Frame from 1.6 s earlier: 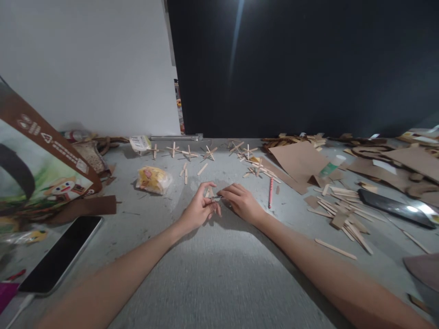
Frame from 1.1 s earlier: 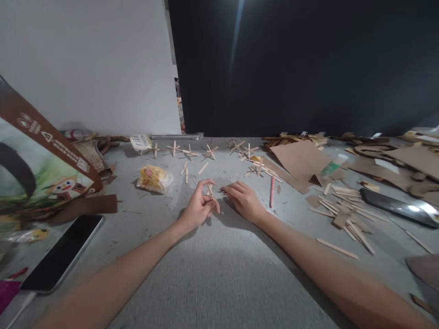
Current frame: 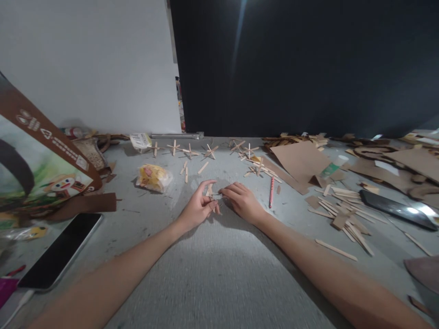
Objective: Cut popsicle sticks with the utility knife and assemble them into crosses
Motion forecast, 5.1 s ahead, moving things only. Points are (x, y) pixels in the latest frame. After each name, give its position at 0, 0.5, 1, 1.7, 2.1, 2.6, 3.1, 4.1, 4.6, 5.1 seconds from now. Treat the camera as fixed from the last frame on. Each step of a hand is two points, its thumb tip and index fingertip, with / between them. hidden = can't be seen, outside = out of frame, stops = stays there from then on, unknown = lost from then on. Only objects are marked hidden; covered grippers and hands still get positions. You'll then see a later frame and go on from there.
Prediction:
left hand: (223, 201)/(217, 184) (218, 205)/(218, 186) (219, 206)/(220, 188) (223, 204)/(223, 190) (222, 200)/(220, 186) (222, 200)/(221, 187) (221, 207)/(225, 190) (222, 199)/(222, 189) (222, 200)/(221, 189) (223, 201)/(221, 186)

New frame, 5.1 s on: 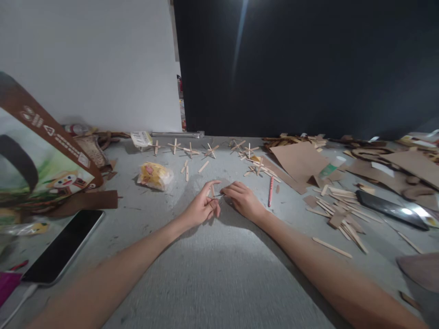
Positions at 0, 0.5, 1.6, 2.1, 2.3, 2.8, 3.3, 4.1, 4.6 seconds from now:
utility knife: (220, 196) (219, 198) (231, 184) (226, 188) (225, 195) (227, 216) stops
short popsicle stick piece: (213, 194) (209, 195) (218, 202) (214, 205) (211, 213) (213, 218) stops
short popsicle stick piece: hidden hidden (214, 189) (203, 183) (203, 183) (205, 186) stops
left hand: (224, 199)/(222, 184) (226, 202)/(217, 181) (219, 208)/(218, 185) (217, 215)/(217, 202) (211, 226)/(216, 208) (210, 231)/(217, 211) stops
right hand: (227, 195)/(217, 195) (225, 198)/(214, 198) (234, 186)/(227, 184) (228, 192)/(224, 191) (227, 201)/(227, 201) (225, 219)/(231, 221) (225, 219)/(232, 220) (233, 220)/(228, 220) (224, 220)/(231, 221)

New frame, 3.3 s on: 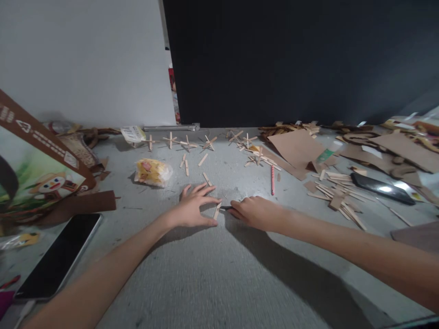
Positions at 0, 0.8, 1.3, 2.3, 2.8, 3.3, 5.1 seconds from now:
right hand: (230, 211)/(236, 211) (239, 211)/(233, 211) (230, 212)/(235, 213) (233, 212)/(240, 221) (237, 213)/(245, 223) (232, 214)/(236, 217) (232, 218)/(238, 219)

